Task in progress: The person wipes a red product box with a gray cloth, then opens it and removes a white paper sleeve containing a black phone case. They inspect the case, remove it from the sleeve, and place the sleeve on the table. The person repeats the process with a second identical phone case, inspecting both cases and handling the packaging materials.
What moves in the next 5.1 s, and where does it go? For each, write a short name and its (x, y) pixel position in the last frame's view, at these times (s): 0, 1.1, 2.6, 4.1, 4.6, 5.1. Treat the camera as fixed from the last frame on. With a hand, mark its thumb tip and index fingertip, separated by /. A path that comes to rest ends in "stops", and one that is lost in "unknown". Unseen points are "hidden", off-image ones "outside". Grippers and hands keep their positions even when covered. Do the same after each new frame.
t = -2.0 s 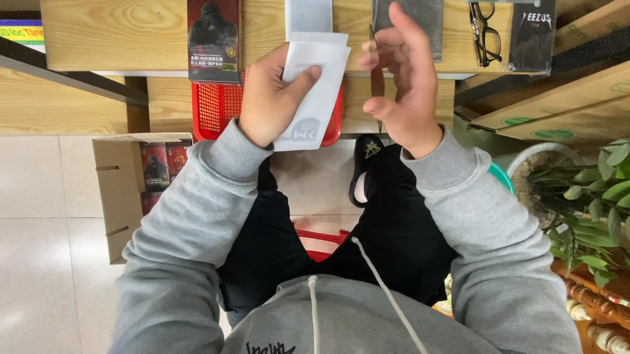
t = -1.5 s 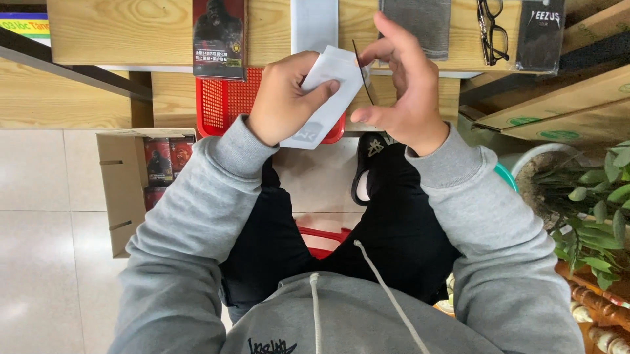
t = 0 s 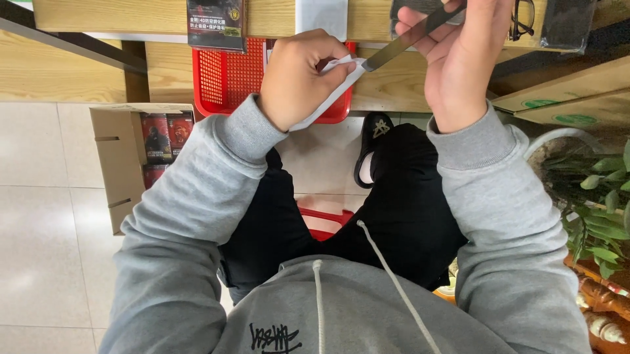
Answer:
white paper sleeve: (331, 94) (359, 104) (360, 115) (343, 90) (323, 61) (333, 51)
black glass screen protector: (408, 38) (416, 41) (381, 61) hidden hidden hidden
left hand: (353, 62)/(350, 66) (370, 75)/(368, 82) (367, 66)/(369, 79) (362, 74)/(362, 52) (330, 24)/(329, 30) (319, 18)/(325, 21)
right hand: outside (499, 31)/outside (445, 28)/(390, 3) (366, 51)/(371, 45) (332, 93)/(323, 81) (325, 101)/(313, 102)

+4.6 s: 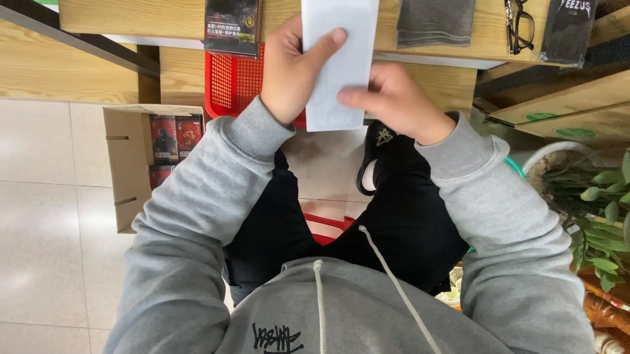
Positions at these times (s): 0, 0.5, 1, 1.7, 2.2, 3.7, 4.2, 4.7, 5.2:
white paper sleeve: (338, 61) (347, 53) (369, 73) (275, 11) outside outside stops
white paper sleeve: (328, 12) (328, 12) (328, 12) (328, 12) (328, 12) outside (340, 9) (365, 35) (350, 48)
left hand: (342, 31)/(341, 37) (332, 26)/(337, 29) (369, 65)/(374, 47) (271, 11)/outside outside (355, 15)/outside outside (320, 20)/(391, 47) (305, 25)/(378, 29)
right hand: (341, 97)/(333, 86) (334, 104)/(322, 105) (404, 21)/(399, 27) (413, 6)/(403, 19) (364, 39)/(359, 49) (350, 17)/(355, 24) (344, 69)/(333, 55) (332, 98)/(331, 71) (325, 112)/(319, 109)

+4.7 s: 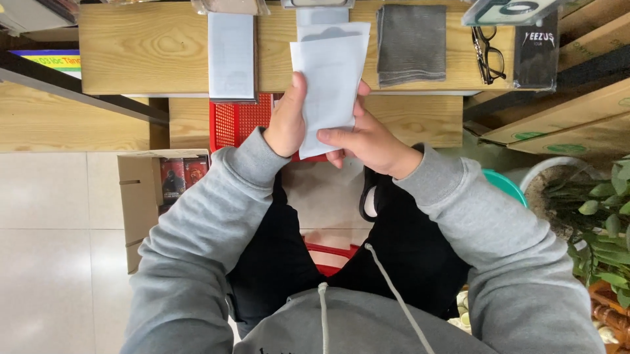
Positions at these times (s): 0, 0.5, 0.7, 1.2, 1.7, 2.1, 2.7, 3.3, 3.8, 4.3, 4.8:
white paper sleeve: (328, 90) (321, 100) (318, 101) (333, 106) (320, 116) (349, 147) (351, 148) (358, 132) (366, 146) (367, 150) (367, 153)
black glass screen protector: hidden hidden hidden (334, 43) (326, 43) (372, 90) (380, 89) (392, 76) (399, 86) (407, 86) (447, 74)
left hand: (297, 76)/(365, 89) (285, 80)/(352, 76) (279, 85)/(354, 79) (303, 85)/(359, 101) (318, 101)/(347, 89) (351, 137)/(381, 119) (355, 134)/(380, 122) (347, 163)/(361, 139) (350, 179)/(367, 156) (354, 179)/(371, 157) (357, 177)/(372, 159)
right hand: (318, 135)/(317, 111) (313, 148)/(309, 145) (312, 149)/(317, 158) (320, 137)/(317, 125) (384, 67)/(369, 64) (381, 67)/(381, 82) (389, 57)/(396, 77) (399, 50)/(403, 68) (433, 48)/(385, 57) (452, 36)/(399, 44) (489, 30)/(449, 39)

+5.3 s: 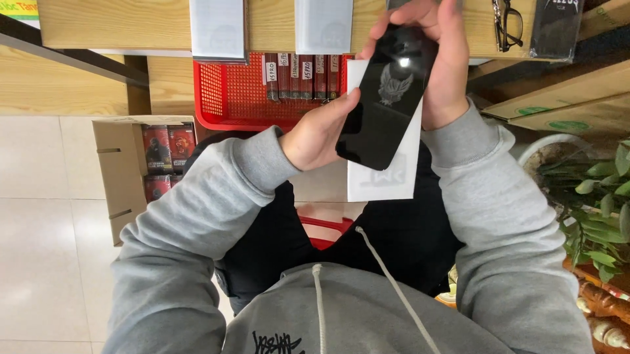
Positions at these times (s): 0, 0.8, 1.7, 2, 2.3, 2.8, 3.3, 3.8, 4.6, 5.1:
white paper sleeve: (386, 152) (368, 150) (320, 114) (298, 105) (285, 100) (316, 121) (316, 115) (304, 112) (316, 121) (299, 107)
black glass screen protector: (387, 97) (376, 130) (325, 90) (296, 73) (282, 66) (329, 99) (318, 92) (308, 86) (330, 105) (300, 73)
left hand: (356, 90)/(396, 89) (351, 88)/(389, 82) (289, 41)/(353, 53) (253, 26)/(315, 20) (230, 20)/(307, 25) (299, 53)/(349, 42) (285, 44)/(343, 57) (259, 40)/(331, 34) (307, 57)/(362, 80) (251, 32)/(324, 34)
right hand: (448, 1)/(396, 23) (409, 34)/(363, 79) (357, 100)/(333, 34) (322, 153)/(287, 99) (311, 191)/(269, 147) (349, 120)/(316, 62) (349, 129)/(330, 58) (313, 169)/(277, 122) (371, 94)/(360, 18) (304, 177)/(267, 133)

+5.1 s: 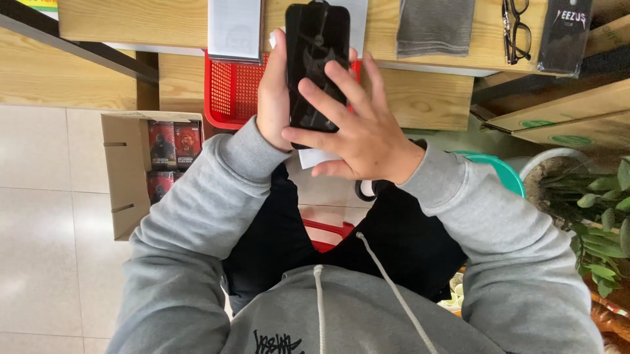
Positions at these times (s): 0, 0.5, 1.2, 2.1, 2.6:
white paper sleeve: (315, 108) (329, 124) (331, 117) (310, 95) (284, 81)
black glass screen protector: (318, 75) (341, 109) (340, 101) (299, 65) (269, 47)
left hand: (273, 32)/(344, 38) (328, 66)/(362, 67) (323, 67)/(367, 66) (254, 19)/(328, 23) (213, 8)/(272, 10)
right hand: (315, 177)/(281, 132) (352, 130)/(328, 67) (374, 95)/(375, 24) (349, 137)/(333, 65) (331, 176)/(307, 118)

